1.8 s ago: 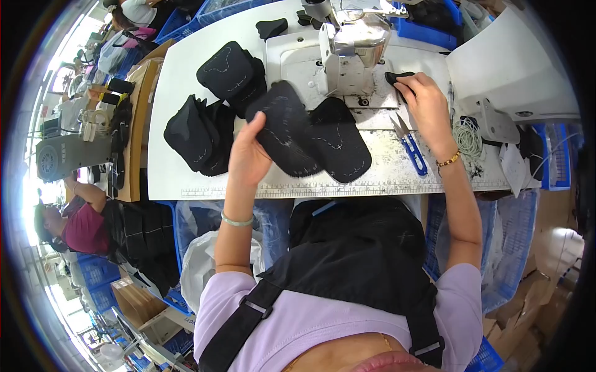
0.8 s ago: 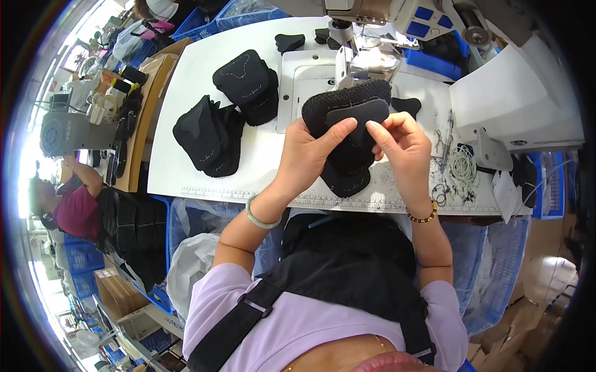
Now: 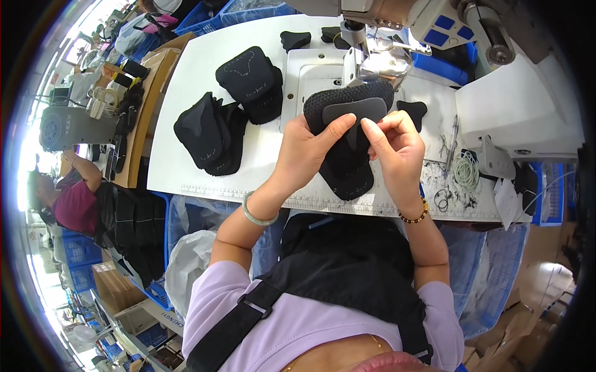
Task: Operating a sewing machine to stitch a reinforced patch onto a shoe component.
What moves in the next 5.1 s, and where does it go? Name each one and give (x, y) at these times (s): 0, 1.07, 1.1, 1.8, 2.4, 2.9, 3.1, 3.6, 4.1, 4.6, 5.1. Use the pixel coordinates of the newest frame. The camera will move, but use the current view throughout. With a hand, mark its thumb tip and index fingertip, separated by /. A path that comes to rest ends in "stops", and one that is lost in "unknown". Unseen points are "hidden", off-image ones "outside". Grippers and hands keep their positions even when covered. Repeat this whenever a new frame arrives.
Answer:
black mesh shoe tongue panel: (348, 126) (348, 86) (350, 85) (354, 86) (351, 86) (360, 89) (353, 82) (355, 76) (360, 75) (357, 73) (351, 76)
black T-shaped reinforcement patch: (356, 115) (345, 54) (347, 53) (347, 57) (342, 56) (346, 58) (335, 51) (325, 48) (323, 58) (328, 68) (335, 74)
left hand: (347, 118)/(353, 117) (341, 43)/(351, 46) (343, 42)/(352, 45) (351, 56)/(356, 55) (348, 55)/(355, 52) (352, 59)/(356, 55) (345, 55)/(354, 55) (343, 57)/(352, 51) (350, 59)/(353, 52) (355, 70)/(351, 57) (335, 53)/(342, 49)
right hand: (366, 125)/(377, 130) (375, 105)/(366, 77) (375, 106)/(367, 77) (376, 110)/(376, 90) (375, 104)/(372, 78) (374, 107)/(374, 78) (381, 101)/(372, 72) (387, 109)/(375, 84) (411, 90)/(397, 70) (409, 77)/(405, 61) (420, 70)/(421, 62)

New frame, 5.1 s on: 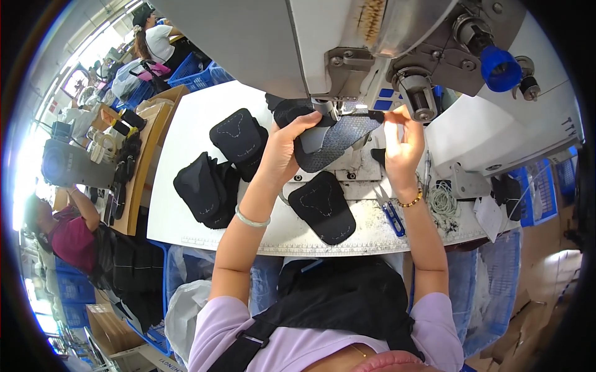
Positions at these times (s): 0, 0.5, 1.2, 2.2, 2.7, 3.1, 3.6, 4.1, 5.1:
black mesh shoe tongue panel: (328, 135) (329, 135) (338, 136) (340, 135) (335, 131) (327, 128) (330, 127) (335, 128) (321, 143)
black T-shaped reinforcement patch: (314, 135) (336, 141) (335, 140) (346, 145) (336, 132) (327, 122) (328, 123) (330, 121) hidden
left hand: (312, 116)/(318, 111) (326, 129)/(328, 129) (316, 160)/(330, 126) (324, 148)/(336, 135) (317, 135)/(329, 125) (309, 127)/(322, 119) (313, 127)/(323, 120) (310, 133)/(321, 124) (306, 147)/(324, 127)
right hand: (387, 119)/(387, 112) (372, 137)/(359, 160) (352, 146)/(360, 161) (374, 149)/(367, 144) (357, 152)/(350, 141) (348, 145)/(345, 132) (338, 153)/(334, 141) (348, 147)/(346, 137) (356, 144)/(358, 134)

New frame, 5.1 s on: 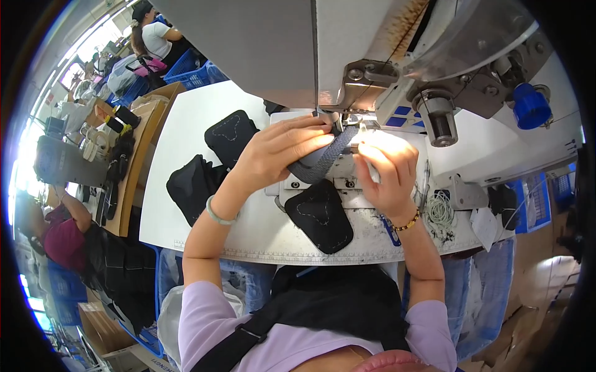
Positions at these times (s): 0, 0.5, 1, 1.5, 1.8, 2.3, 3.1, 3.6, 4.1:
black mesh shoe tongue panel: (323, 153) (341, 156) (344, 147) (341, 142) (338, 141) (320, 138) (320, 154) (326, 156) (350, 160)
black T-shaped reinforcement patch: hidden hidden (343, 152) (338, 138) (331, 134) (311, 129) (310, 127) (310, 130) (327, 147)
left hand: (307, 155)/(327, 136) (328, 172)/(337, 145) (322, 155)/(334, 137) (317, 143)/(329, 129) (310, 142)/(325, 126) (312, 110)/(319, 112) (313, 128)/(322, 125) (315, 136)/(322, 134) (342, 154)/(343, 148)
right hand: (359, 154)/(362, 144) (354, 179)/(358, 171) (356, 170)/(355, 162) (355, 160)/(352, 148) (350, 155)/(351, 142) (353, 149)/(355, 135) (341, 172)/(332, 158) (355, 167)/(347, 156) (370, 163)/(372, 147)

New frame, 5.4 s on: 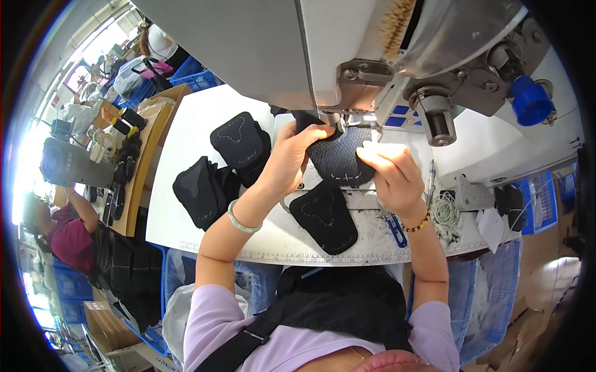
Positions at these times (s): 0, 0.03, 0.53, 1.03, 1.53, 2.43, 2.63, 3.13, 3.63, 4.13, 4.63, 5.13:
black mesh shoe tongue panel: (337, 149) (337, 148) (339, 144) (220, 156) (198, 194) stops
black T-shaped reinforcement patch: (325, 128) (325, 128) (324, 127) (210, 137) (193, 186) stops
black mesh shoe tongue panel: (324, 218) (324, 218) (324, 218) (324, 218) (324, 218) (335, 200) (341, 200) (340, 201) (342, 199) (321, 174) (331, 156) (335, 155)
black T-shaped reinforcement patch: hidden hidden (391, 167) (391, 167) (384, 169) (345, 187) (350, 188) (347, 184) (347, 182) (304, 155) (318, 124) (326, 128)
left hand: (322, 128)/(330, 127) (321, 128)/(329, 127) (307, 115)/(320, 111) (199, 144)/(195, 136) (254, 196)/(243, 185) (338, 191)/(343, 182) (344, 195)/(347, 187) (342, 192)/(345, 190) (343, 185)/(346, 184) (308, 155)/(313, 148) (324, 124)/(330, 115) (330, 130)/(335, 123)
right hand: (377, 162)/(362, 154) (375, 164)/(362, 154) (421, 125)/(422, 117) (395, 179)/(400, 169) (389, 184)/(394, 182) (352, 207)/(368, 195) (359, 196)/(372, 190) (357, 191)/(367, 192) (378, 181)/(385, 176) (348, 185)/(334, 178) (350, 169)/(346, 146) (356, 172)/(354, 153)

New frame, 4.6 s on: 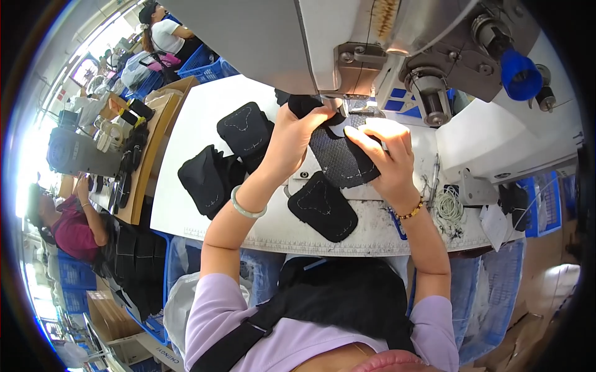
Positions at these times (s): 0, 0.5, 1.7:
right hand: (353, 157)/(349, 133) (360, 159)/(357, 139) (367, 159)/(349, 136)

